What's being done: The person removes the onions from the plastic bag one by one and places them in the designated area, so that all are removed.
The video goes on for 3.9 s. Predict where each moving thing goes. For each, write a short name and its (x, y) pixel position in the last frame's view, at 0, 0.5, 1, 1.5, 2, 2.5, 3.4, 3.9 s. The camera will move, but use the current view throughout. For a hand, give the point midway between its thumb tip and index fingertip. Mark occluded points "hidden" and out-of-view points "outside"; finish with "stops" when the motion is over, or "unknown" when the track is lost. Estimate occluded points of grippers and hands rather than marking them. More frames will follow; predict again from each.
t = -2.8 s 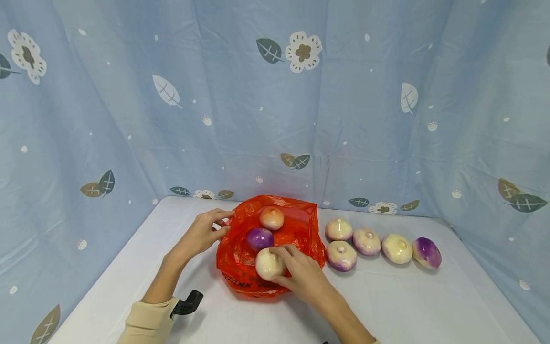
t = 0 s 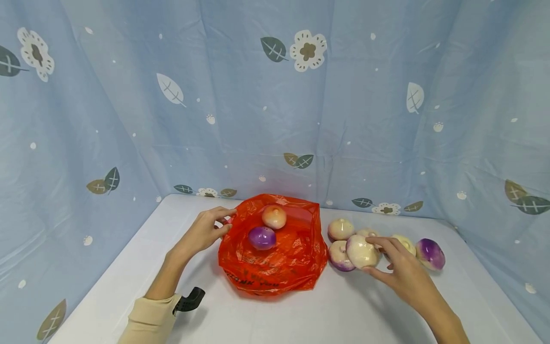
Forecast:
cream-white onion: (363, 252) (374, 256) (376, 261) (376, 264) stops
right hand: (367, 258) (377, 262) stops

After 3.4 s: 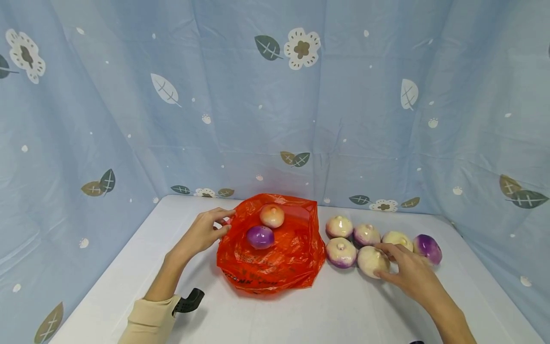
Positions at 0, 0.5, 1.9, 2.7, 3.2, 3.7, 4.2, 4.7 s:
right hand: (377, 261) (376, 260) (307, 245) (275, 251) (268, 243) (257, 237) stops

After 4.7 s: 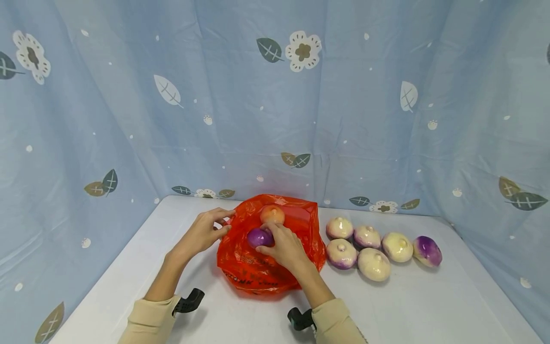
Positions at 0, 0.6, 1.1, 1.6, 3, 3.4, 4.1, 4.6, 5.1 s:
purple onion: (260, 239) (263, 242) (266, 242) (274, 242) (319, 239) (332, 238) (355, 241) (373, 243) (393, 248)
right hand: (256, 240) (258, 243) (263, 245) (272, 246) (320, 245) (333, 244) (357, 247) (376, 251) (397, 256)

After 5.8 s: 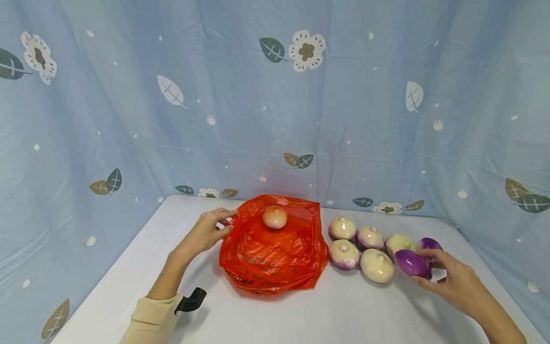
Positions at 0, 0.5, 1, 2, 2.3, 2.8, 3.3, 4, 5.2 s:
right hand: (417, 270) (416, 279) (418, 280) (422, 280) (424, 280) (425, 276) (424, 272) (410, 267) (340, 248)

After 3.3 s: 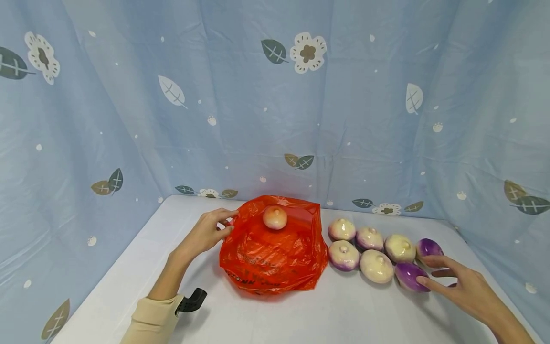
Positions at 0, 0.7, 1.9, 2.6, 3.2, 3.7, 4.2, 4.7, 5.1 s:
right hand: (423, 273) (409, 268) (340, 249) (308, 252) (286, 242) (276, 224) (271, 222) stops

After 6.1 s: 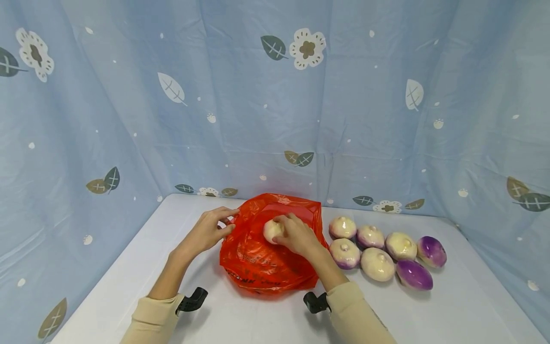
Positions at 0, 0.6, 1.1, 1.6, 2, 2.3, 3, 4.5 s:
cream onion with purple base: (275, 231) (275, 235) (280, 238) (297, 236) (323, 233) (346, 235) (389, 245) (451, 281)
right hand: (271, 232) (271, 236) (276, 240) (293, 238) (322, 235) (347, 237) (390, 246) (454, 283)

